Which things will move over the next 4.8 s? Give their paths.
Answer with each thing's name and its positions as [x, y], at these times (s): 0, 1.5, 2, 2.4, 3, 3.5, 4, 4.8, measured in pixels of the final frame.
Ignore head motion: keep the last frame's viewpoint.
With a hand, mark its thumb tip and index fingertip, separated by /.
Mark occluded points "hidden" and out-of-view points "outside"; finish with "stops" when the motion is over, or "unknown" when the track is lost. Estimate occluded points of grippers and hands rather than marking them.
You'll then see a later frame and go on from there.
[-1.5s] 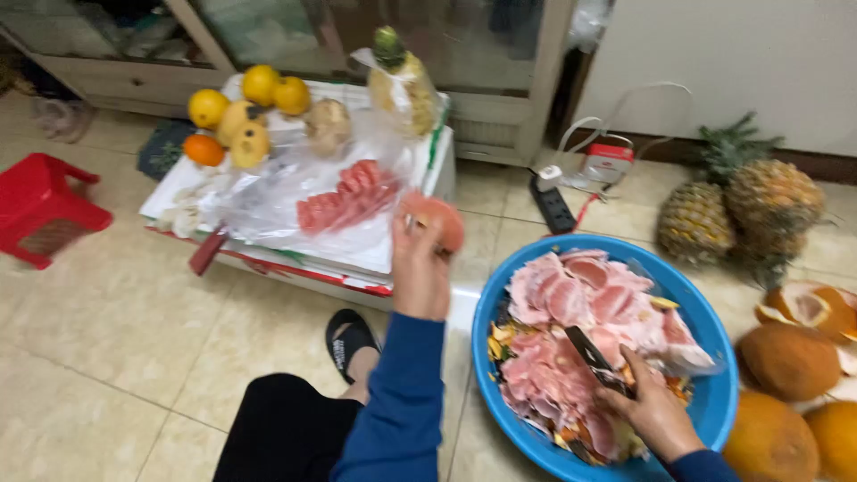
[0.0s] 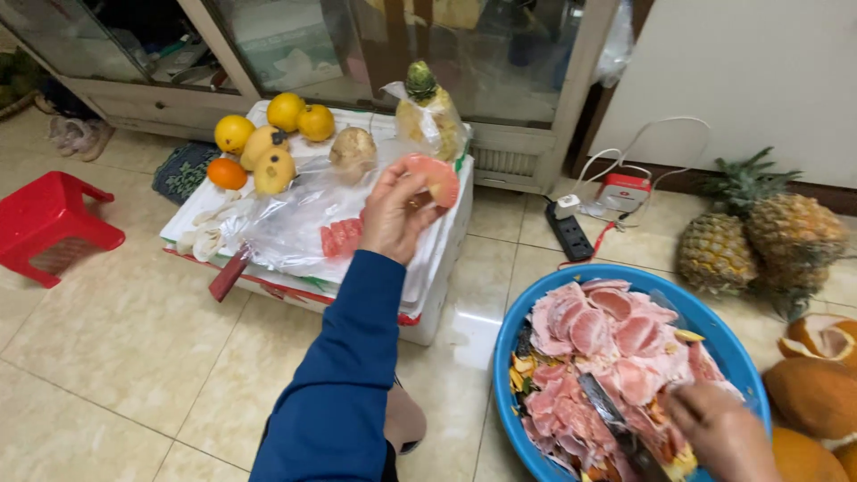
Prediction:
peeled pink pomelo segment: [428, 178] [631, 371] [638, 390] [632, 382] [636, 389] [631, 385] [627, 387] [620, 384]
left hand: [418, 180]/[414, 160] [620, 350]/[608, 338] [628, 363]/[629, 355] [622, 353]/[615, 347] [636, 364]/[632, 351] [632, 365]/[621, 346] [620, 366]/[621, 350] [620, 359]/[613, 346]
right hand: [667, 408]/[675, 403] [659, 373]/[659, 357] [657, 385]/[657, 370] [673, 389]/[672, 385] [654, 394]/[656, 386] [656, 390]/[649, 380] [656, 399]/[649, 385] [639, 396]/[637, 384]

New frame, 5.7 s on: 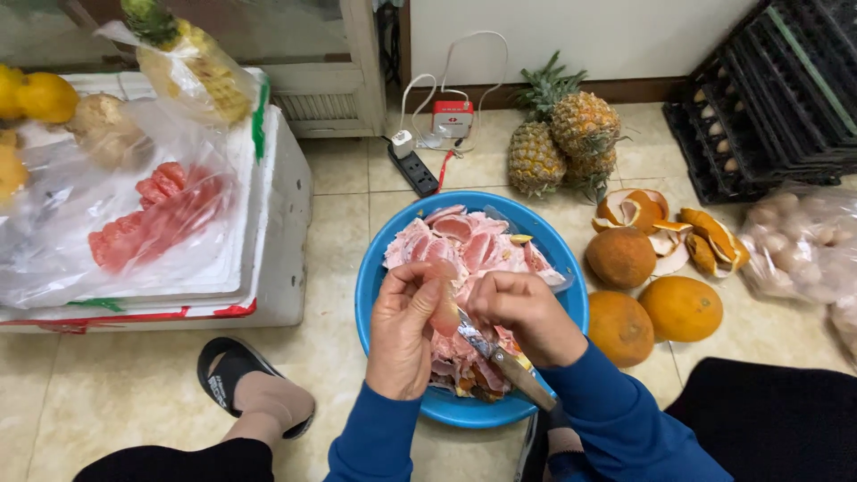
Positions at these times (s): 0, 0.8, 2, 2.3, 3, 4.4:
peeled pink pomelo segment: [442, 300] [453, 306] [446, 302] [426, 291] [418, 285] [136, 210]
left hand: [437, 281]/[429, 267] [446, 286]/[441, 272] [443, 280]/[435, 266] [412, 269]/[425, 257] [404, 265]/[415, 253] [123, 208]/[95, 198]
right hand: [478, 304]/[480, 310] [469, 319]/[471, 312] [465, 321]/[465, 311] [476, 318]/[470, 309] [487, 309]/[502, 304] [488, 326]/[480, 296]

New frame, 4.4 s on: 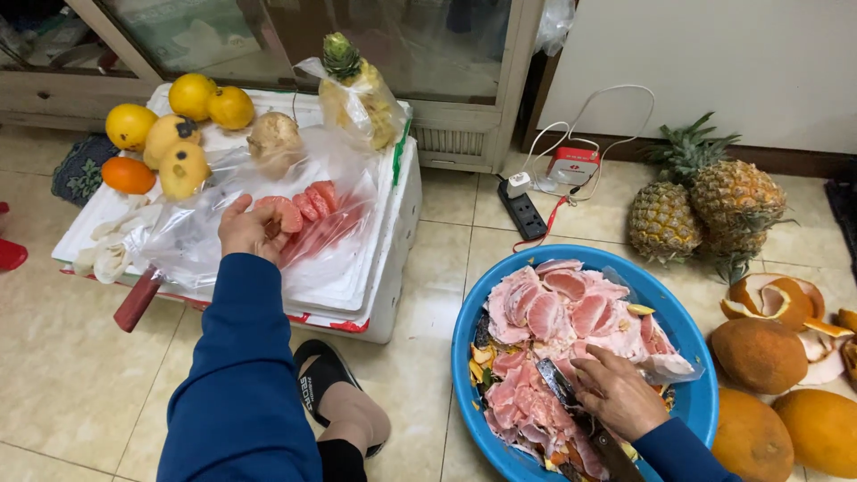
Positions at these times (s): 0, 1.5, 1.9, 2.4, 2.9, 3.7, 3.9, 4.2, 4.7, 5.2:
peeled pink pomelo segment: [277, 214] [272, 230] [269, 237] [266, 245] [262, 253] stops
knife with brown wooden handle: [587, 419] [587, 419] [587, 419] [587, 419] [577, 420] [551, 428] [547, 431] [547, 437] [564, 414] [632, 366]
pink pomelo segment with membrane: [589, 315] [589, 315] [589, 315] [589, 315] [589, 315] [589, 301] [591, 300] [596, 295] [606, 287] [579, 321]
left hand: [268, 211]/[247, 198] [269, 219]/[258, 205] [296, 219]/[278, 198] [273, 201]/[259, 189] [491, 227]/[500, 210] [590, 312]/[592, 306] [586, 315]/[589, 306] [592, 320]/[598, 302] [611, 282]/[598, 271] [568, 281]/[568, 292]
right hand: [583, 398]/[577, 362] [582, 406]/[573, 367] [582, 406]/[574, 368] [590, 382]/[600, 369] [589, 452]/[584, 392] [577, 455]/[570, 407] [585, 459]/[571, 411] [590, 462]/[571, 416] [586, 446]/[591, 398] [647, 408]/[657, 355]

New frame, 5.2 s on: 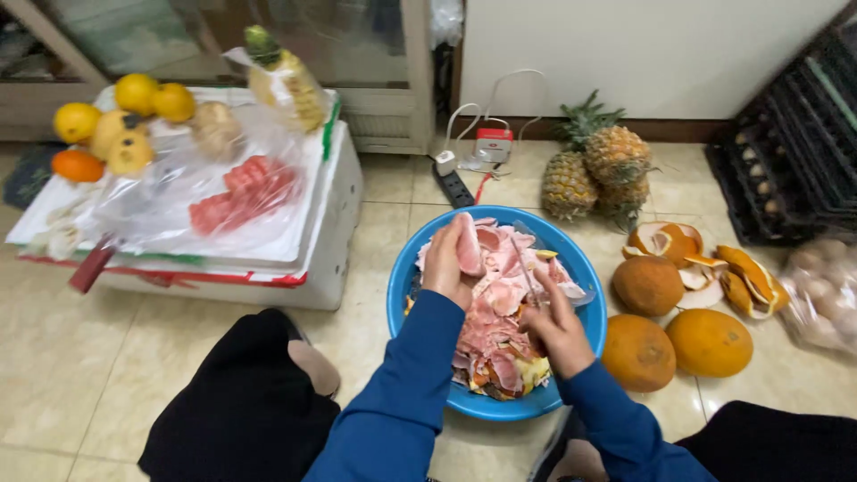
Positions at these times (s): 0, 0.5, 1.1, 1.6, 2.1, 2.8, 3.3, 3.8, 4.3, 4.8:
knife with brown wooden handle: [536, 295] [493, 340] [469, 337] [473, 322] [485, 309] [506, 300] [497, 301] [505, 295] [524, 309] [533, 307]
pink pomelo segment with membrane: [467, 245] [444, 271] [414, 272] [442, 277] [467, 317] [460, 304] [478, 319] [488, 320] [494, 295] [449, 289]
left hand: [455, 213]/[460, 224] [422, 253]/[437, 244] [389, 251]/[408, 252] [427, 262]/[438, 252] [460, 270]/[471, 277] [451, 266]/[468, 269] [464, 278]/[482, 268] [478, 287]/[489, 276] [501, 303]/[500, 276] [444, 270]/[455, 255]
right hand: [532, 313]/[540, 272] [492, 364]/[497, 305] [471, 360]/[470, 306] [471, 346]/[474, 293] [489, 335]/[480, 293] [519, 321]/[502, 280] [500, 330]/[495, 281] [514, 316]/[503, 281] [533, 303]/[511, 293] [533, 288]/[524, 268]

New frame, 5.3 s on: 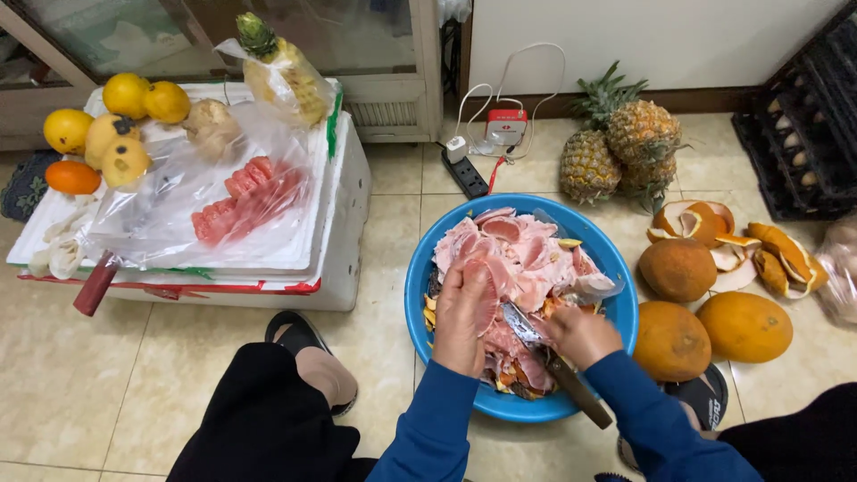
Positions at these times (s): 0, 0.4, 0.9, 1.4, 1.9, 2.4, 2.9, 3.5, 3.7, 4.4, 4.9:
pink pomelo segment with membrane: [479, 292] [525, 304] [486, 298] [493, 303] [484, 302] [481, 301] [482, 293] [494, 296] [488, 300] stops
left hand: [479, 273]/[480, 256] [545, 307]/[530, 285] [477, 265]/[481, 261] [482, 289]/[486, 270] [472, 286]/[463, 268] [455, 267]/[459, 266] [481, 271]/[478, 267] [509, 279]/[505, 271] [490, 268]/[488, 269] [501, 273]/[501, 275] [489, 273]/[492, 273]
right hand: [545, 330]/[553, 319] [543, 296]/[545, 287] [540, 294]/[546, 281] [507, 334]/[509, 339] [511, 334]/[514, 341] [496, 334]/[499, 332] [524, 308]/[528, 305] [522, 316]/[520, 280] [522, 306]/[526, 300] [530, 278]/[535, 269] [548, 253]/[551, 245]

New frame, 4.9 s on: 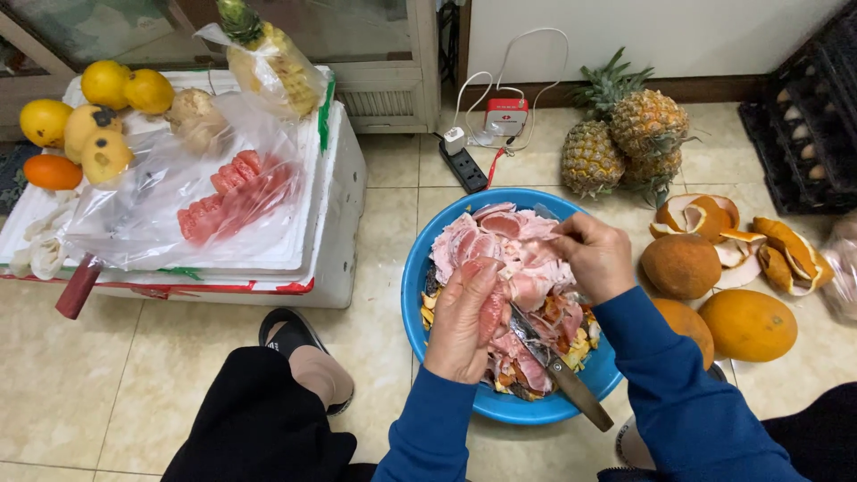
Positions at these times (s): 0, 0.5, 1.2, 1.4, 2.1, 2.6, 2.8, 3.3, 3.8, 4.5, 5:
pink pomelo segment with membrane: [487, 300] [468, 281] [512, 270] [512, 270] [514, 269] [495, 270] [497, 272] [488, 271] [501, 278] [502, 291] [459, 288]
left hand: [488, 268]/[491, 267] [466, 255]/[459, 239] [504, 274]/[498, 250] [506, 275]/[499, 248] [524, 284]/[507, 251] [510, 274]/[488, 256] [513, 277]/[488, 259] [500, 275]/[470, 257] [504, 279]/[486, 255] [483, 272]/[499, 259] [424, 267]/[450, 265]
right hand: [549, 244]/[553, 236] [509, 303]/[504, 268] [528, 275]/[536, 235] [525, 276]/[532, 238] [532, 279]/[534, 240] [508, 301]/[509, 288] [514, 299]/[513, 290] [511, 304]/[508, 296] [520, 301]/[520, 278] [519, 283]/[522, 279] [512, 289]/[517, 284]

